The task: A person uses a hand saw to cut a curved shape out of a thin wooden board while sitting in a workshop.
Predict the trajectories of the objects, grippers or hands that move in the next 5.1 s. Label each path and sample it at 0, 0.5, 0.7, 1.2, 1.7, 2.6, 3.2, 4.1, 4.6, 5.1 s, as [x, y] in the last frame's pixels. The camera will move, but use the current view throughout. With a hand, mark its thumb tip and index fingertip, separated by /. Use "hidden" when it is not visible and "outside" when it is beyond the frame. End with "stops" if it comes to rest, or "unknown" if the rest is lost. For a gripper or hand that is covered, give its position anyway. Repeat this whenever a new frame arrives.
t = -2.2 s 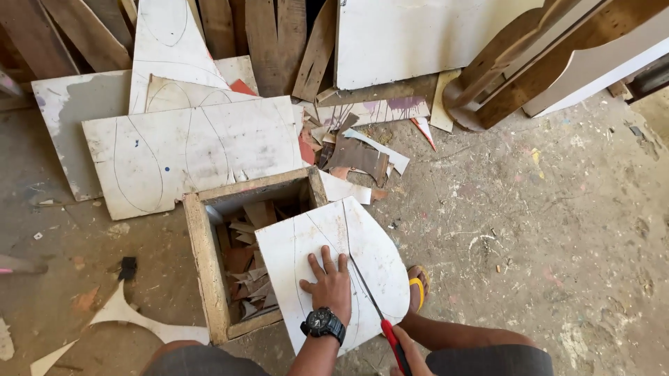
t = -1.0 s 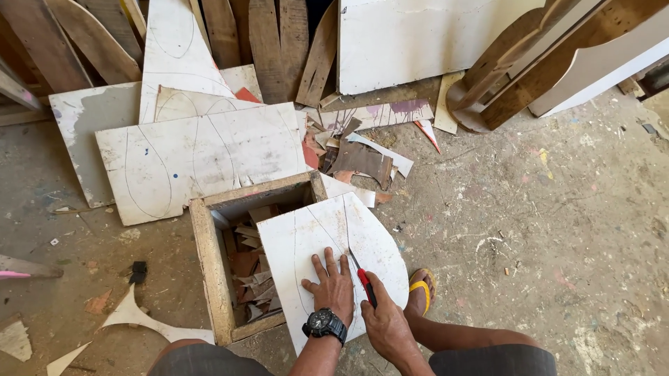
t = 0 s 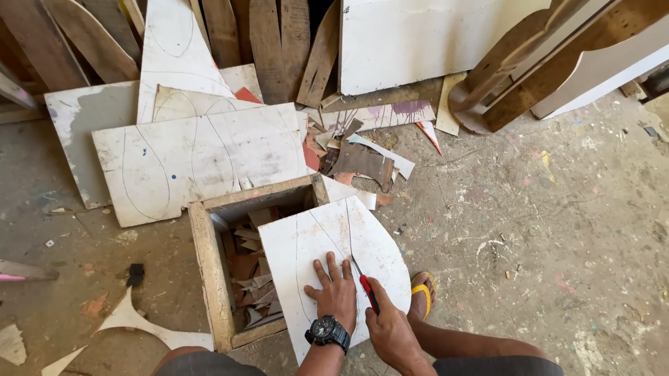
red-handled hand saw: [365, 282] [382, 313] [381, 309] [371, 299] [368, 285] [364, 278] [374, 295] [383, 306] [377, 307] [370, 293]
left hand: [336, 293]/[346, 261] [338, 298]/[346, 260] [334, 299]/[346, 261] [335, 299]/[347, 260] [335, 294]/[348, 262] [347, 301]/[346, 261] [340, 305]/[348, 262] [341, 297]/[350, 264] [337, 297]/[350, 263] [347, 323]/[339, 276]
right hand: [371, 309]/[370, 279] [394, 359]/[396, 318] [393, 352]/[391, 314] [376, 327]/[376, 294] [377, 319]/[374, 287] [369, 302]/[367, 275] [380, 331]/[382, 297] [390, 349]/[393, 312] [381, 337]/[384, 304] [371, 319]/[375, 287]

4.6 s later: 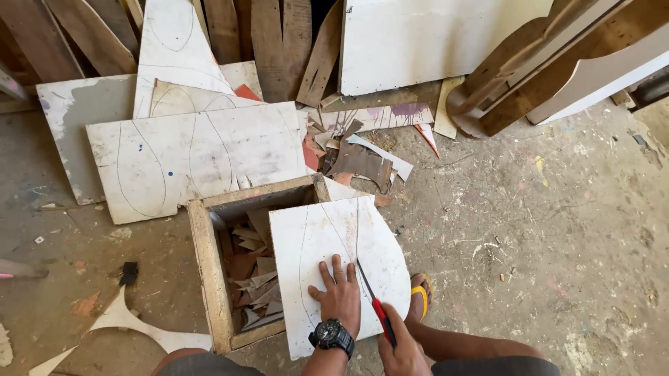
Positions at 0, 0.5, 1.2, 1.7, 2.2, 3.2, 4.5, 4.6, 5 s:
red-handled hand saw: [376, 303] [369, 290] [374, 290] [363, 304] [368, 287] [386, 330] [390, 325] [388, 322] [369, 284]
left hand: [336, 293]/[348, 259] [346, 319]/[338, 272] [331, 357]/[322, 320] [333, 339]/[337, 290] [336, 296]/[343, 260] [329, 292]/[345, 258] [334, 290]/[346, 257] [333, 291]/[345, 257] [338, 284]/[346, 257]
right hand: [380, 333]/[383, 301] [370, 315]/[374, 283] [374, 319]/[377, 285] [366, 334]/[368, 297] [370, 314]/[368, 283] [389, 370]/[394, 335] [397, 370]/[399, 335] [395, 360]/[397, 327] [373, 305]/[370, 278]

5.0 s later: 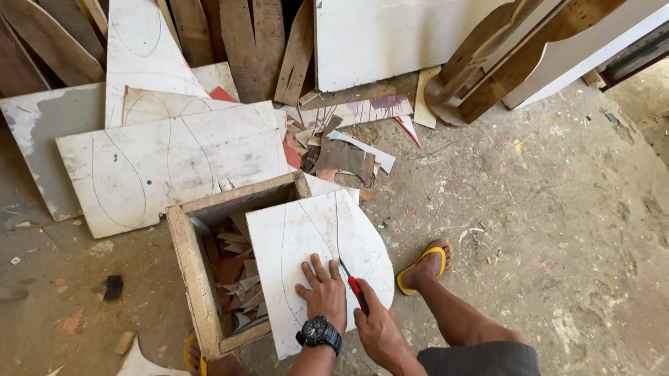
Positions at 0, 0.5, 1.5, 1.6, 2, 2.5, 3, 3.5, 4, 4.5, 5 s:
red-handled hand saw: [353, 284] [370, 312] [364, 308] [371, 313] [361, 293] [352, 282] [348, 278] [368, 306] [352, 281] [362, 295] [350, 282]
white board with rounded edge: [319, 266] [321, 263] [321, 267] [321, 264] [322, 264] [323, 258] stops
right hand: [358, 306]/[355, 278] [375, 352]/[378, 316] [370, 340]/[370, 305] [380, 351]/[380, 316] [369, 324]/[367, 294] [356, 306]/[356, 280] [354, 302]/[350, 273] [379, 347]/[376, 311] [357, 303]/[354, 277] [369, 331]/[369, 297] [355, 302]/[354, 276]

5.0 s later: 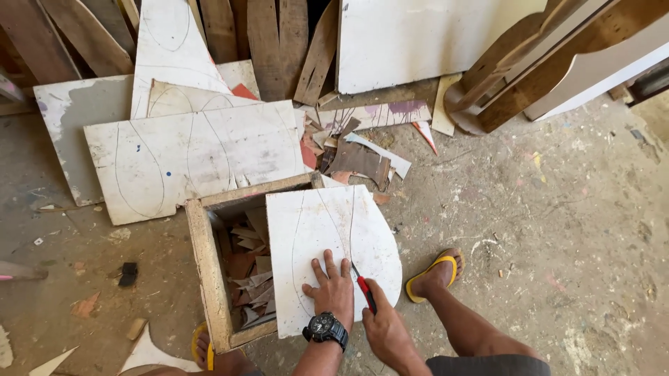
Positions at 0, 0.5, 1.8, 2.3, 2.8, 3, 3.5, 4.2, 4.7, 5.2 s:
red-handled hand saw: [363, 285] [364, 293] [363, 290] [362, 287] [366, 286] [364, 281] [376, 298] [369, 288] [371, 295] [372, 284]
white board with rounded edge: [332, 258] [335, 261] [331, 258] [336, 250] stops
right hand: [367, 306]/[366, 279] [363, 313]/[369, 285] [368, 319]/[367, 287] [364, 309]/[367, 281] [368, 309]/[370, 282] [368, 304]/[371, 279] [378, 324]/[379, 297] [370, 315]/[376, 288] [373, 328]/[381, 296] [376, 308]/[375, 283]

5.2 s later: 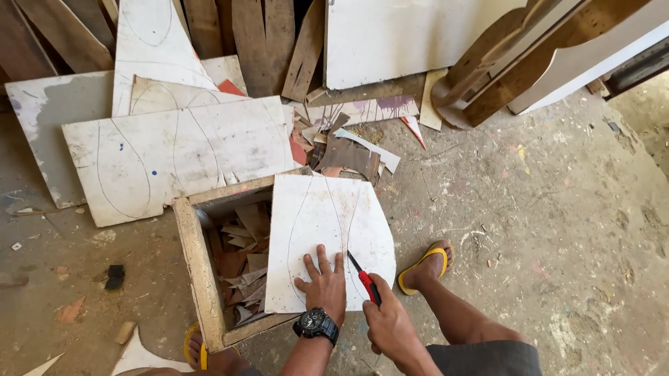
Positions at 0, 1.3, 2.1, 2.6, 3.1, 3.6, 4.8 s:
red-handled hand saw: [364, 277] [358, 279] [361, 274] [368, 301] [365, 291] [360, 272] [362, 285]
left hand: [329, 294]/[337, 251] [325, 287]/[336, 255] [342, 288]/[339, 252] [326, 283]/[335, 252] [328, 284]/[336, 254] [325, 285]/[337, 248] [331, 283]/[336, 251]
right hand: [368, 300]/[366, 276] [363, 305]/[362, 275] [365, 298]/[364, 273] [373, 330]/[376, 299] [373, 320]/[368, 289] [365, 297]/[363, 270] [370, 313]/[366, 284]

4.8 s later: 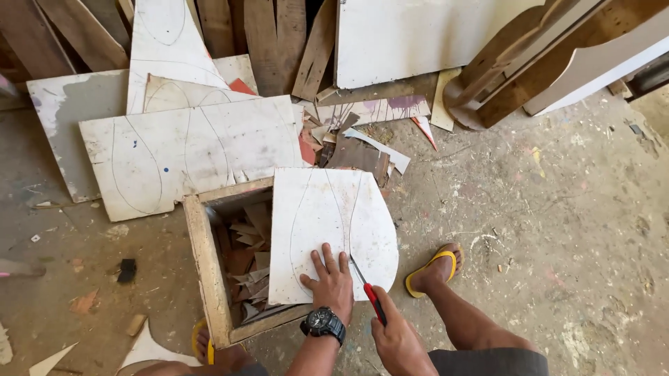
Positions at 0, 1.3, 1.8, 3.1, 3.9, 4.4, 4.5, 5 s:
red-handled hand saw: [368, 288] [365, 281] [365, 286] [361, 281] [360, 271] stops
white board with rounded edge: [332, 236] [334, 236] [333, 235] [331, 235] [333, 224] stops
right hand: [375, 317]/[371, 287] [370, 303]/[367, 274] [367, 310]/[369, 280] [364, 299]/[365, 273] [365, 295]/[362, 268] stops

